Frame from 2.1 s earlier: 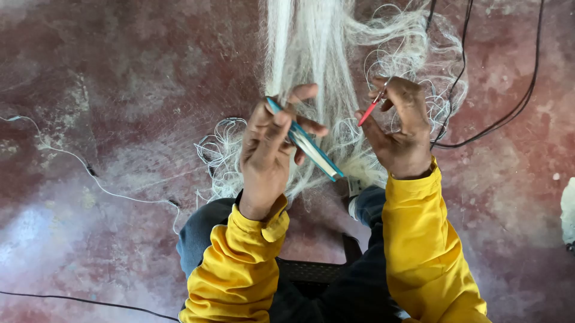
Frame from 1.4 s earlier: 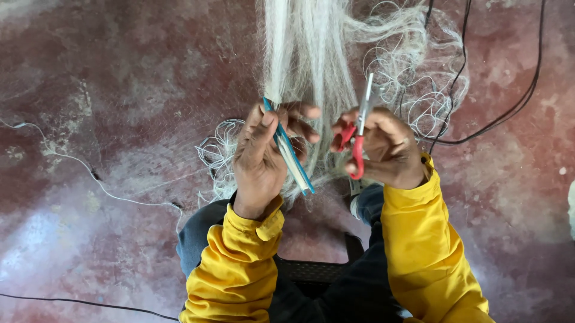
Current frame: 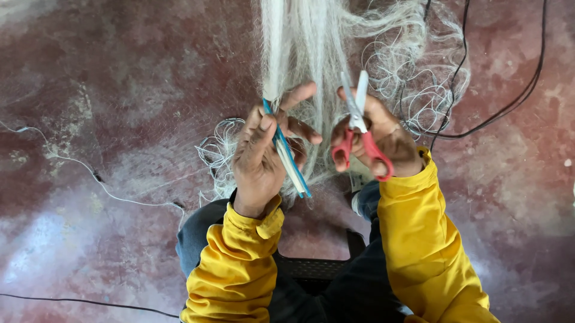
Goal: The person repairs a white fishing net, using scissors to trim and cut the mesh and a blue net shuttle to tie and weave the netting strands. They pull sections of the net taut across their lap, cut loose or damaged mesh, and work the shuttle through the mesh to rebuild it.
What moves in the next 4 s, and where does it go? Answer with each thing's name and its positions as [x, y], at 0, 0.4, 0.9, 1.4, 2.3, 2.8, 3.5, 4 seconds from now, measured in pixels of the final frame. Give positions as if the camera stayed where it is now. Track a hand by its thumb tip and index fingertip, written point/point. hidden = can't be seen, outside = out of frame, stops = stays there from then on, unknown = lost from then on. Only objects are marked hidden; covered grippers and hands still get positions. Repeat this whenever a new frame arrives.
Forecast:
red-handled scissors: [358, 127] [355, 136] [344, 150] [342, 147] [341, 160] [418, 182] outside outside
blue net shuttle: [287, 150] [284, 150] [281, 146] [280, 146] [256, 123] [239, 125] [210, 143] [192, 154]
white fishing net: [308, 90] [307, 91] [306, 92] [304, 95] [295, 95] [283, 127] [286, 173] [286, 185]
left hand: [270, 118]/[277, 131] [270, 121]/[276, 131] [265, 118]/[277, 131] [263, 118]/[270, 130] [226, 102]/[249, 106] [213, 106]/[231, 110] [171, 126]/[197, 123] [155, 133]/[173, 131]
right hand: [374, 171]/[344, 92] [375, 178]/[335, 109] [370, 191]/[329, 140] [371, 187]/[328, 138] [366, 195]/[332, 152] [420, 218]/[425, 173] outside outside

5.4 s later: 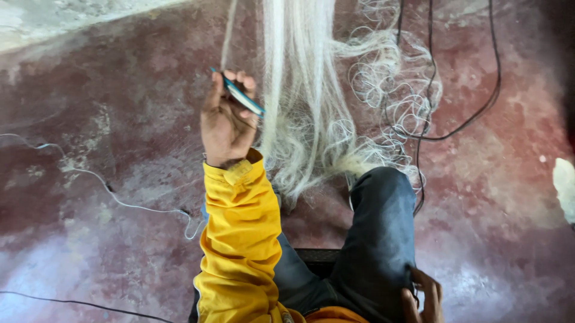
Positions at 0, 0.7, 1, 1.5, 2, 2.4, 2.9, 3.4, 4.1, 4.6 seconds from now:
blue net shuttle: [239, 93] [260, 90] [270, 88] [297, 83] [342, 64] [362, 94] [378, 103] [334, 134] [330, 135] [369, 77]
white fishing net: [304, 94] [294, 91] [281, 62] [292, 43] [334, 43] [337, 49] [333, 57] [325, 57] [323, 60] [318, 56]
left hand: [216, 76]/[230, 76] [240, 77]/[259, 77] [252, 71]/[273, 77] [254, 78]/[261, 75] [250, 85]/[264, 78] [257, 63]/[264, 55] [245, 68]/[256, 69] [258, 69]/[266, 70] [253, 82]/[260, 74] [271, 87]/[272, 78]
right hand: [406, 290]/[408, 272] [402, 210]/[393, 201] [288, 109]/[285, 81] [302, 94]/[296, 85] [333, 63]/[322, 61] [342, 102]/[339, 103] [356, 103]/[354, 102] [321, 129]/[309, 125] [319, 132]/[301, 122] [356, 68]/[345, 47]

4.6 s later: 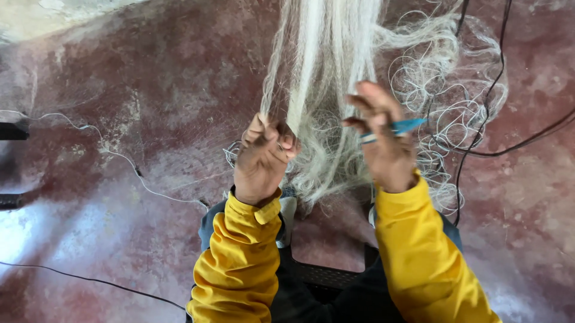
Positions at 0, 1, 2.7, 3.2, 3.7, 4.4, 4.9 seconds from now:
blue net shuttle: [394, 129] [392, 138] hidden hidden outside hidden hidden
white fishing net: [330, 99] [332, 95] [293, 120] [283, 145] [282, 152] [288, 147] [279, 157]
left hand: [269, 133]/[272, 123] [263, 120]/[269, 113] [242, 118]/[251, 116] [228, 130]/[235, 130] [241, 143]/[237, 135] [246, 144]/[243, 138] [257, 152]/[244, 149]
right hand: [378, 117]/[368, 87] [372, 134]/[361, 137] unknown

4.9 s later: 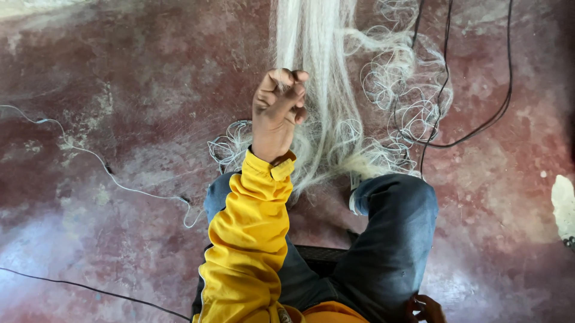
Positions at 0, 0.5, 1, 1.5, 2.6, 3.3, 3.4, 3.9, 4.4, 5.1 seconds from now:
red-handled scissors: hidden hidden [388, 174] [333, 92] [337, 94] [355, 90] [353, 91] [342, 113] [340, 113] [338, 115]
blue net shuttle: hidden hidden [400, 179] [346, 98] [351, 99] [367, 97] [366, 98] [359, 112] stops
white fishing net: [320, 90] [315, 93] [317, 74] [321, 39] [328, 45] [326, 49] stops
left hand: [299, 87]/[289, 82] [295, 81]/[286, 78] [300, 79]/[293, 74] [308, 80]/[301, 76] [315, 83]/[313, 78] [312, 79]/[306, 76] [312, 79]/[307, 74] [312, 80]/[303, 79] [313, 77]/[305, 78] [315, 76]/[306, 81]

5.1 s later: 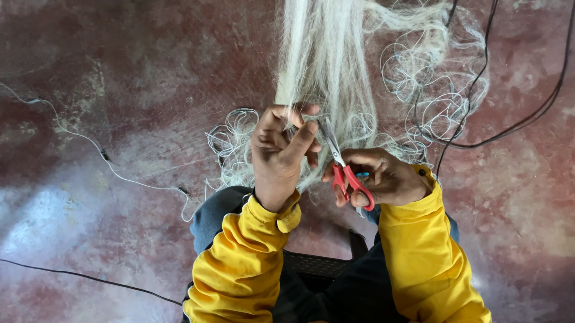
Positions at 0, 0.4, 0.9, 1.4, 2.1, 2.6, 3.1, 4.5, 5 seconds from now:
red-handled scissors: [341, 165] [341, 164] [342, 162] [340, 160] [334, 157] [335, 157] [335, 159] [329, 165] [328, 165]
blue net shuttle: [363, 175] [362, 174] [364, 172] [361, 171] [360, 169] [361, 169] [362, 169] [350, 175] [351, 176]
left hand: [313, 124]/[301, 128] [315, 125]/[304, 126] [316, 124]/[305, 125] [320, 127]/[306, 129] [309, 127]/[308, 128] [313, 126]/[310, 128] [307, 126]/[309, 121] [293, 114]/[279, 127] [300, 120]/[283, 134]
right hand: [354, 207]/[337, 190] [353, 206]/[338, 189] [354, 204]/[337, 190] [351, 202]/[337, 188] [342, 195]/[327, 178] [343, 195]/[328, 175] [342, 195]/[328, 176] [336, 206]/[316, 184] [338, 205]/[318, 187]

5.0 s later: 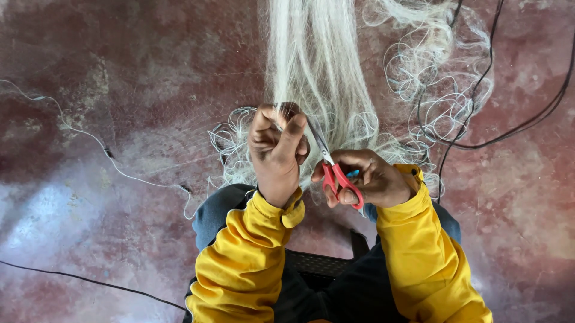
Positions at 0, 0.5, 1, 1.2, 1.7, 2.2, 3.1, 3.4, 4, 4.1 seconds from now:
red-handled scissors: [330, 162] [332, 160] [329, 158] [329, 159] [329, 158] [328, 159] [331, 157] [334, 161] [433, 206] [449, 243]
blue net shuttle: [353, 174] [354, 171] [355, 170] [355, 169] [354, 168] [354, 168] [356, 166] [356, 169] [425, 210] [460, 232]
white fishing net: [319, 90] [320, 90] [322, 90] [323, 90] [322, 90] [322, 90] [322, 90] [322, 90] [322, 101] [317, 108]
left hand: [303, 118]/[286, 132] [305, 120]/[290, 134] [308, 118]/[291, 132] [307, 120]/[290, 133] [307, 120]/[288, 133] [305, 121]/[288, 134] [306, 120]/[289, 133] [304, 120]/[291, 129] [294, 125]/[293, 126] [290, 126]/[291, 127]
right hand: [340, 202]/[320, 185] [341, 198]/[318, 180] [338, 195]/[317, 177] [336, 195]/[318, 177] [334, 193]/[317, 175] [336, 195]/[325, 180] [337, 192]/[326, 180] [344, 199]/[324, 186] [425, 242]/[434, 194] [430, 263]/[432, 213]

